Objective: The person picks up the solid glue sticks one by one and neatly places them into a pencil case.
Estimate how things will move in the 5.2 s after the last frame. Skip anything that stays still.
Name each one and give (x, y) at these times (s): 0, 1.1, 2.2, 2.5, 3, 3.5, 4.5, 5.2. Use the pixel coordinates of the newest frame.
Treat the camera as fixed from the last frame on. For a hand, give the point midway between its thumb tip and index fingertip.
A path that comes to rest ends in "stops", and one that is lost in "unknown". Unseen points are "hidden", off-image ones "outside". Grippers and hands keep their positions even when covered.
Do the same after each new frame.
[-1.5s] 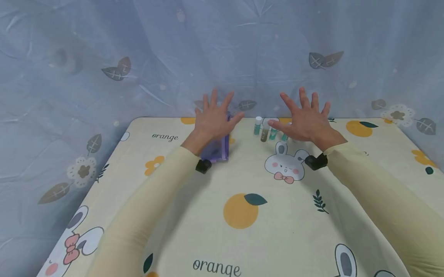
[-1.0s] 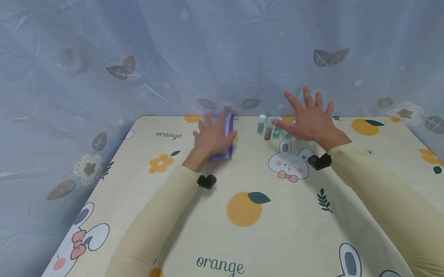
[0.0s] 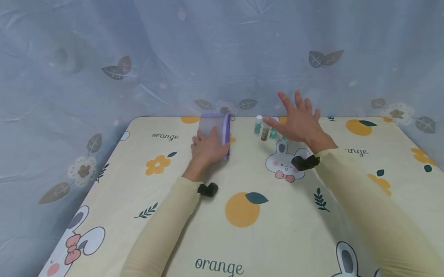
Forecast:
green glue stick with white cap: hidden hidden (299, 131) (299, 131) (301, 129) (301, 129) (303, 125) (304, 118)
right hand: (271, 106) (284, 96) (307, 113) (305, 118) (302, 123) (300, 126) (302, 122) (301, 115)

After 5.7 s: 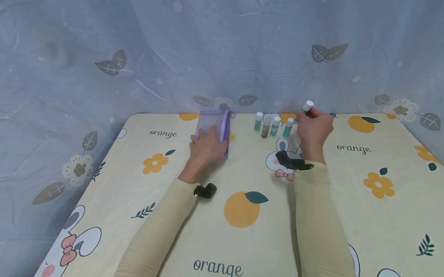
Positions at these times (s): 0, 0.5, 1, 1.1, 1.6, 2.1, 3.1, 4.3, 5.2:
green glue stick with white cap: (305, 111) (306, 109) (307, 106) (307, 106) (304, 105) (303, 104) (296, 102) (283, 100) (269, 105)
right hand: (302, 108) (303, 106) (304, 102) (304, 102) (302, 101) (302, 99) (296, 97) (281, 97) (266, 102)

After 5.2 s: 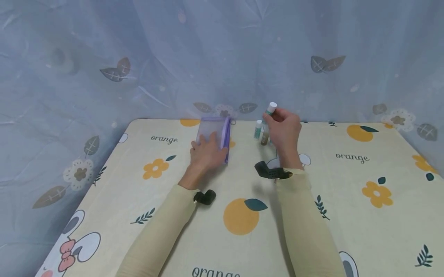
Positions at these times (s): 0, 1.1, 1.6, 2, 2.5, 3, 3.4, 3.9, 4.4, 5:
green glue stick with white cap: (268, 113) (252, 112) (246, 113) (242, 114) (241, 116) (239, 119) (239, 122) (237, 127) (237, 129) (233, 135)
right hand: (266, 110) (249, 110) (243, 111) (239, 112) (238, 114) (236, 117) (236, 121) (235, 125) (234, 129) (230, 135)

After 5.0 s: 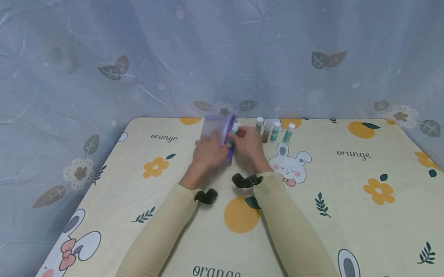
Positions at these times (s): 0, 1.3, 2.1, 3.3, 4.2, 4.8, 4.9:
green glue stick with white cap: (233, 132) (232, 136) (214, 133) stops
right hand: (231, 132) (229, 137) (232, 135) (240, 117) (287, 98) (295, 99) (296, 99)

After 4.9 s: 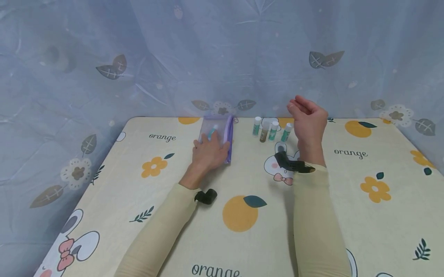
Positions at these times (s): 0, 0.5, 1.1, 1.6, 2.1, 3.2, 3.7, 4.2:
green glue stick with white cap: (286, 133) (286, 133) (286, 133) (286, 133) (283, 131) (285, 130) (286, 128) (286, 124)
right hand: (293, 99) (294, 100) (289, 112) (286, 119) (284, 123) (285, 128) (285, 125) (286, 121)

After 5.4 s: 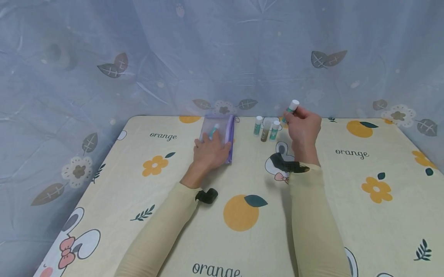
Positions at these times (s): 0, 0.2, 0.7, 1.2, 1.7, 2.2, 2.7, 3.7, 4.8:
green glue stick with white cap: (290, 111) (291, 109) (291, 107) (288, 106) (285, 106) (281, 106) (279, 107) (262, 112) (252, 116)
right hand: (288, 108) (289, 107) (288, 104) (287, 102) (283, 104) (280, 104) (276, 105) (258, 110) (249, 114)

